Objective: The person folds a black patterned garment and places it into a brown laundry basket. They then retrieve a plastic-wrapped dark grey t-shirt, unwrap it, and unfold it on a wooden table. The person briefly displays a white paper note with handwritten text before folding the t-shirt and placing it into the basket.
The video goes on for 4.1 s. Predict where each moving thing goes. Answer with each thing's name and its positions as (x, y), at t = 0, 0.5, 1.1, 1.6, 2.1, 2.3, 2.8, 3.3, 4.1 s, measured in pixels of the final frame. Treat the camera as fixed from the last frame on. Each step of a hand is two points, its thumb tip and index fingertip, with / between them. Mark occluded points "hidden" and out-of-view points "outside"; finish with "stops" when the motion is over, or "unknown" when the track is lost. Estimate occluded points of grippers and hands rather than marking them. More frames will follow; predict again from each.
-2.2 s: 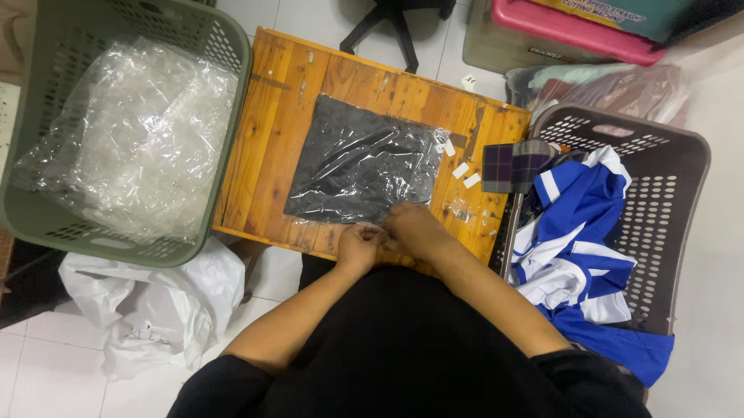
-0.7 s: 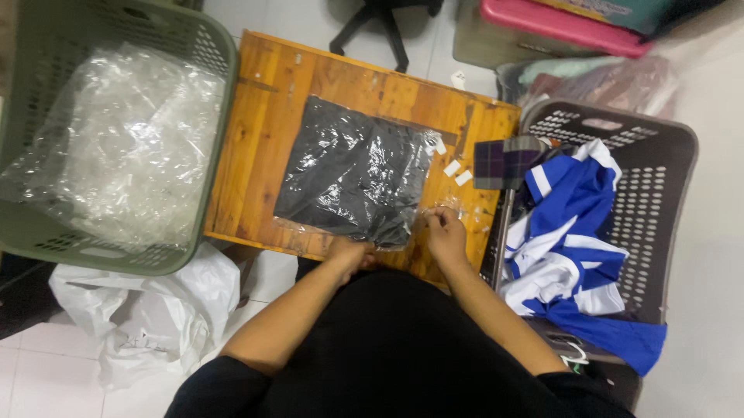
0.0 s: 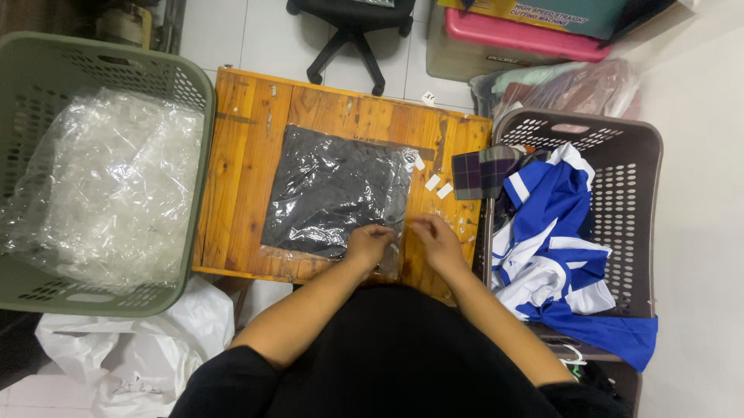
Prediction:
left hand: (397, 238)/(397, 234) (374, 231)/(371, 210) (370, 244)/(362, 193) (367, 246)/(363, 195) (368, 249)/(356, 192) (366, 251)/(354, 193) (365, 251)/(353, 192) (364, 250)/(351, 191) (364, 249)/(347, 190)
right hand: (406, 230)/(407, 221) (388, 219)/(391, 218) (385, 227)/(386, 225) (381, 230)/(384, 221) (379, 223)/(378, 219) (380, 224)/(381, 223) (376, 218)/(383, 218) (377, 212)/(382, 213) (421, 204)/(423, 201)

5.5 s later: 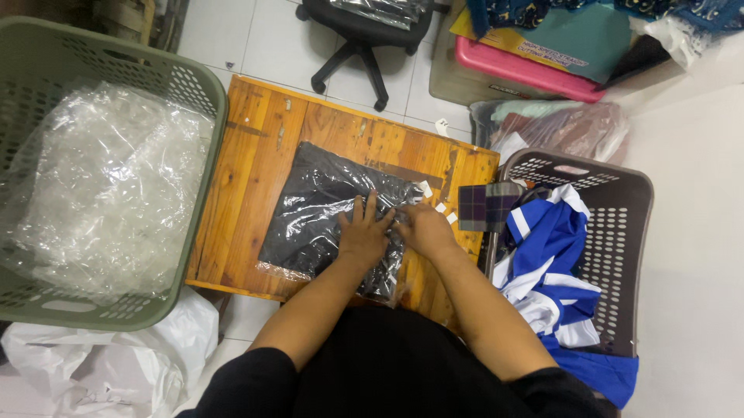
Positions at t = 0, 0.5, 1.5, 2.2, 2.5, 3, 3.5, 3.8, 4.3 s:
dark grey t-shirt: (337, 218) (332, 217) (332, 219) (334, 219) (343, 220) (349, 222) (343, 237) (339, 236) (395, 225)
clear plastic garment bag: (337, 221) (334, 220) (334, 221) (336, 222) (342, 222) (347, 224) (342, 234) (334, 232) (251, 224)
left hand: (386, 236)/(391, 215) (380, 236)/(390, 215) (373, 240)/(388, 218) (376, 240)/(388, 220) (392, 249)/(392, 215) (298, 212)/(285, 194) (284, 226)/(284, 226) (264, 226)/(270, 225) (148, 207)/(157, 209)
right hand: (399, 229)/(402, 213) (395, 211)/(400, 198) (409, 193)/(412, 190) (446, 197)/(447, 196) (477, 216)/(464, 215) (414, 237)/(412, 233) (394, 236)/(395, 241) (389, 233)/(397, 232) (440, 223)/(451, 221)

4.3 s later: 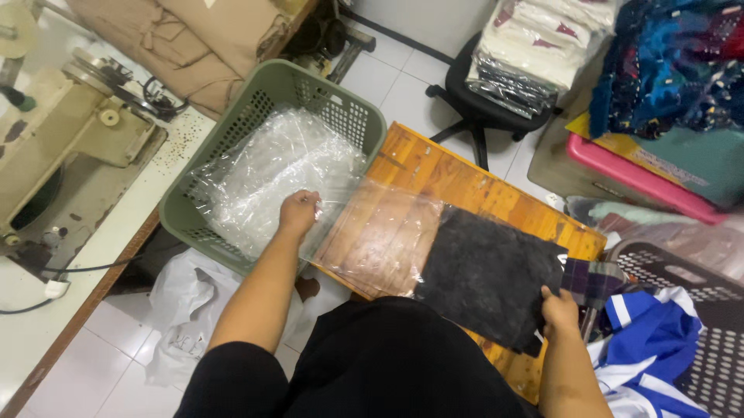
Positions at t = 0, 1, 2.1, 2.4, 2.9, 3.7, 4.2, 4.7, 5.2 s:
dark grey t-shirt: (488, 276) (494, 288) (480, 252) (487, 250) (494, 264) (454, 251) (460, 250) (453, 254) (478, 262)
clear plastic garment bag: (370, 236) (268, 180) (277, 173) stops
left hand: (316, 196)/(320, 200) (220, 214)/(192, 216) (436, 256)/(430, 247) (469, 279)/(472, 266) (449, 254)/(428, 241) (363, 222)/(354, 216) (348, 236)/(344, 224) (356, 224)/(349, 220) (353, 219)/(347, 215)
right hand: (536, 285)/(545, 288) (533, 310)/(543, 305) (474, 272)/(483, 271) (467, 242)/(477, 245) (554, 277)/(552, 274) (540, 292)/(556, 282) (448, 292)/(476, 270) (546, 303)/(542, 305) (691, 387)/(690, 388)

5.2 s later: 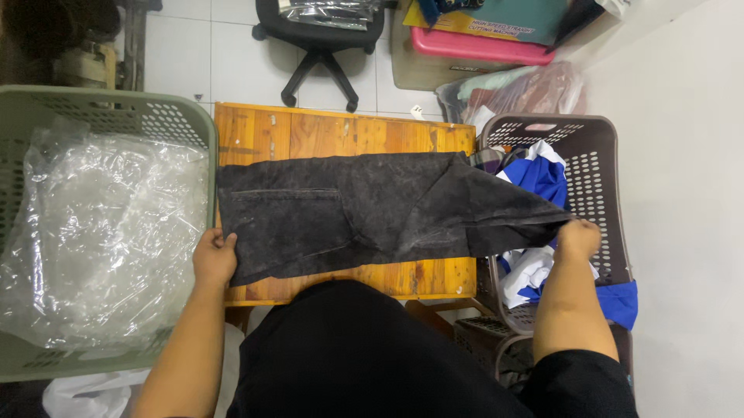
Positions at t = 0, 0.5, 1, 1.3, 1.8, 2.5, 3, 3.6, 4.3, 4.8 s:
dark grey t-shirt: (378, 211) (381, 208) (402, 208) (395, 208) (398, 209) (398, 217) (398, 225) (386, 229) stops
left hand: (233, 236)/(224, 234) (233, 234)/(225, 236) (235, 225)/(227, 227) (281, 223)/(266, 210) (317, 239)/(304, 211) (316, 235)/(313, 216) (302, 239)/(297, 208) (304, 231)/(279, 200) (299, 221)/(311, 231) (307, 214)/(313, 226)
right hand: (576, 223)/(576, 222) (411, 230)/(426, 215) (585, 219)/(600, 208) (404, 227)/(402, 203) (335, 237)/(333, 212) (326, 243)/(336, 207) (329, 230)/(335, 214) (323, 221)/(319, 188) (330, 219)/(327, 189) (326, 214)/(319, 186)

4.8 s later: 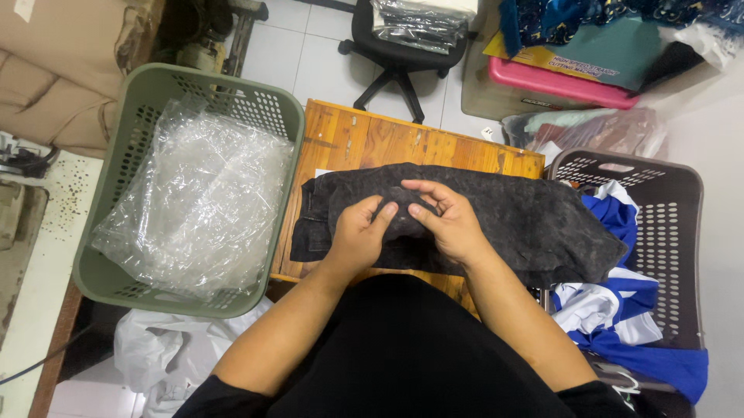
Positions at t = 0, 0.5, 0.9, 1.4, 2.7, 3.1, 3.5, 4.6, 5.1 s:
dark grey t-shirt: (471, 223) (459, 210) (465, 220) (488, 227) (522, 242) stops
white handwritten paper note: (322, 173) (322, 173) (322, 173) (343, 212) (384, 236) (394, 205) stops
left hand: (392, 202)/(394, 215) (369, 210)/(369, 206) (437, 214)/(439, 213) (344, 189)/(322, 180) (368, 207)/(351, 216) (354, 181)/(359, 187) (345, 178)/(362, 182) stops
right hand: (411, 205)/(408, 178) (543, 134)/(548, 117) (431, 248)/(453, 226) (500, 223)/(503, 217) (420, 211)/(416, 209) (440, 194)/(437, 195) (452, 189)/(440, 189) stops

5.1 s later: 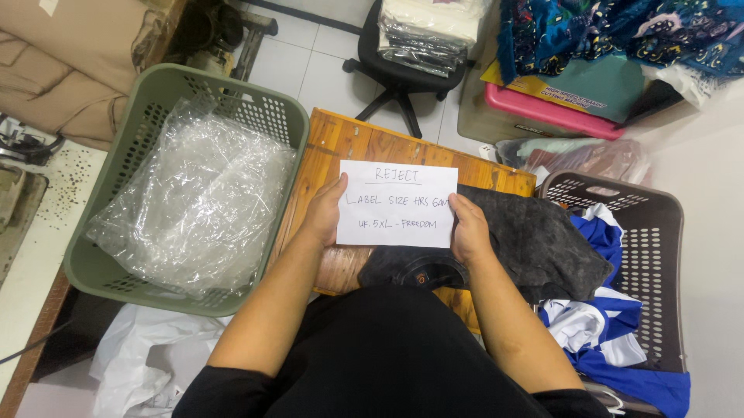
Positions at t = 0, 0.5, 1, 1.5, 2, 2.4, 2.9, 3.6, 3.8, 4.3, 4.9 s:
dark grey t-shirt: (511, 244) (511, 244) (545, 268) (527, 265) (569, 268) (644, 279) (533, 253) (454, 197) (444, 204) (422, 212) (394, 209)
white handwritten paper note: (396, 204) (431, 223) (595, 337) outside hidden hidden hidden hidden hidden hidden hidden
left hand: (350, 173)/(363, 179) (377, 182)/(386, 187) (418, 279)/(422, 237) (400, 231)/(397, 227) (417, 196)/(415, 201) (445, 186)/(464, 191) (425, 267)/(421, 247) (368, 138)/(377, 135) (366, 156)/(366, 145) (335, 150)/(333, 149) (312, 195)/(316, 181)
right hand: (448, 195)/(438, 197) (476, 217)/(473, 212) (606, 381)/(623, 375) outside outside (507, 331)/(540, 285) (462, 262)/(467, 235) (538, 190)/(526, 192) (519, 201)/(530, 195) (548, 218)/(545, 205) (506, 233)/(506, 231)

